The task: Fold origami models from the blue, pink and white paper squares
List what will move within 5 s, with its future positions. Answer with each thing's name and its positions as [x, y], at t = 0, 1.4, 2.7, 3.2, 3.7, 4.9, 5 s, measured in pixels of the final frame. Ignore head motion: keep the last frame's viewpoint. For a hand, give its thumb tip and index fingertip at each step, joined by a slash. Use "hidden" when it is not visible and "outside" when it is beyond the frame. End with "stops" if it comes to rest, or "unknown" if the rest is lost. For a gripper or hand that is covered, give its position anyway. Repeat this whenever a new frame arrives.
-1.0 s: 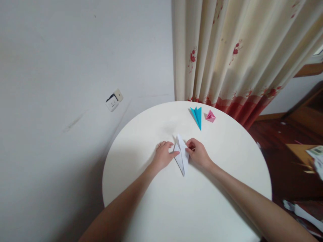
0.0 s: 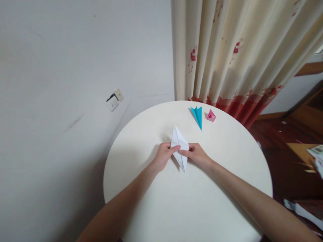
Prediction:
left hand: [181, 147]/[182, 146] [163, 133]/[167, 133] [183, 148]/[184, 150] [184, 150]/[183, 150] [182, 148]/[179, 141] [181, 150]/[181, 147] [180, 149]/[181, 147]
right hand: [180, 151]/[180, 152] [185, 145]/[185, 151] [185, 147]/[190, 152] [183, 149]/[187, 152] [184, 147]/[187, 150] [182, 151]/[180, 151] [182, 150]/[181, 152]

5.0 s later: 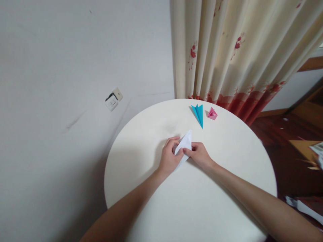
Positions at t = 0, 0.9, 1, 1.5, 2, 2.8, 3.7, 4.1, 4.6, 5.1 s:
white folded origami paper: [184, 147] [184, 149] [184, 151] [184, 163] [182, 167] [184, 150] [185, 146] [186, 147] stops
left hand: [181, 149]/[182, 147] [184, 147]/[179, 137] [184, 146]/[184, 141] [184, 147]/[185, 150] [175, 139]/[177, 142] [181, 144]/[182, 148] [181, 143]/[181, 145] [179, 142]/[180, 144] [183, 146]/[181, 142] [183, 145]/[183, 145]
right hand: [183, 150]/[182, 151] [187, 144]/[185, 151] [186, 145]/[185, 153] [183, 151]/[184, 161] [181, 159]/[184, 166] [186, 145]/[187, 147] [187, 145]/[187, 145] [187, 144]/[189, 146] [185, 149]/[182, 146] [186, 150]/[182, 147]

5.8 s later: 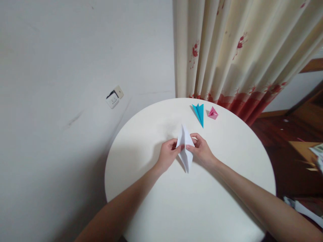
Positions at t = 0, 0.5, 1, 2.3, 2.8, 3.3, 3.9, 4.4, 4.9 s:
white folded origami paper: [185, 148] [187, 147] [187, 151] [179, 151] [178, 154] [177, 142] [179, 145] [184, 147] [184, 156]
left hand: [184, 145]/[184, 144] [187, 148]/[187, 149] [187, 149]/[187, 151] [179, 142]/[180, 144] [164, 131]/[167, 131] [177, 140]/[179, 141] [178, 141]/[180, 143] [182, 143]/[183, 146] [183, 144]/[183, 148]
right hand: [186, 147]/[189, 140] [185, 145]/[186, 145] [188, 140]/[189, 149] [182, 157]/[182, 163] [181, 160]/[182, 166] [181, 152]/[180, 157] [188, 140]/[185, 143] [187, 144]/[190, 149] [184, 148]/[186, 151]

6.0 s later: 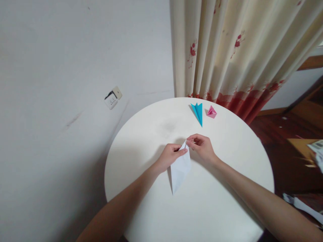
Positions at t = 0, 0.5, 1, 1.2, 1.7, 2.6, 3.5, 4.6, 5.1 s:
white folded origami paper: [180, 166] [178, 165] [178, 163] [177, 163] [177, 162] [178, 159] [187, 145] [185, 141] [186, 142]
left hand: [188, 151]/[185, 156] [187, 149]/[184, 155] [186, 147]/[184, 153] [186, 147]/[184, 153] [184, 146]/[184, 149] [181, 143]/[180, 147] [182, 144]/[184, 140] [179, 143]/[183, 138] [180, 141]/[180, 139]
right hand: [186, 142]/[188, 141] [190, 138]/[190, 142] [188, 142]/[188, 146] [186, 143]/[189, 144] [189, 138]/[187, 142] [180, 152]/[183, 156] [191, 138]/[196, 136] [194, 140]/[189, 137] [192, 137]/[192, 138]

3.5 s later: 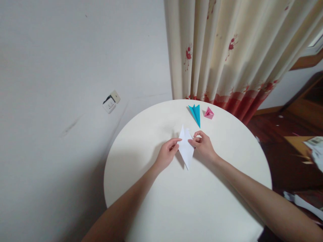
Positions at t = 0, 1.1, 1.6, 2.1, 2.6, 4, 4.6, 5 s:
left hand: [180, 145]/[182, 142] [178, 144]/[181, 140] [178, 143]/[178, 141] [180, 146]/[181, 140] [178, 144]/[179, 141] [182, 145]/[186, 148] [179, 144]/[180, 149] [181, 146]/[181, 150]
right hand: [189, 140]/[194, 137] [191, 141]/[187, 139] [190, 139]/[190, 139] [189, 140]/[187, 139] [187, 142]/[184, 139] [183, 144]/[183, 145] [182, 148]/[180, 147] [181, 147]/[184, 151]

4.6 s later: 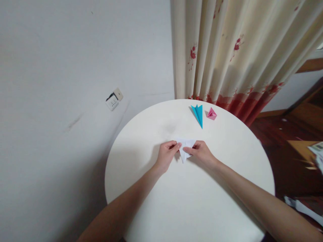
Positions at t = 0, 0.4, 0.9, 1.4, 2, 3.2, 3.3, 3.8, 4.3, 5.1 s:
white folded origami paper: [185, 148] [183, 150] [180, 151] [181, 152] [183, 150] [187, 137] [186, 138] [182, 138] [183, 138] [184, 142]
left hand: [182, 144]/[182, 149] [183, 146]/[183, 150] [182, 145]/[180, 150] [182, 145]/[181, 150] [186, 148]/[187, 153] [167, 134]/[171, 133] [177, 139]/[176, 135] [179, 142]/[176, 138] [178, 141]/[181, 140] [180, 143]/[174, 138]
right hand: [184, 148]/[182, 147] [184, 148]/[186, 151] [186, 144]/[185, 149] [184, 146]/[185, 151] [185, 145]/[185, 149] [190, 140]/[193, 142] [189, 141]/[192, 144] [188, 142]/[190, 136] [190, 141]/[189, 142] [189, 144]/[192, 136]

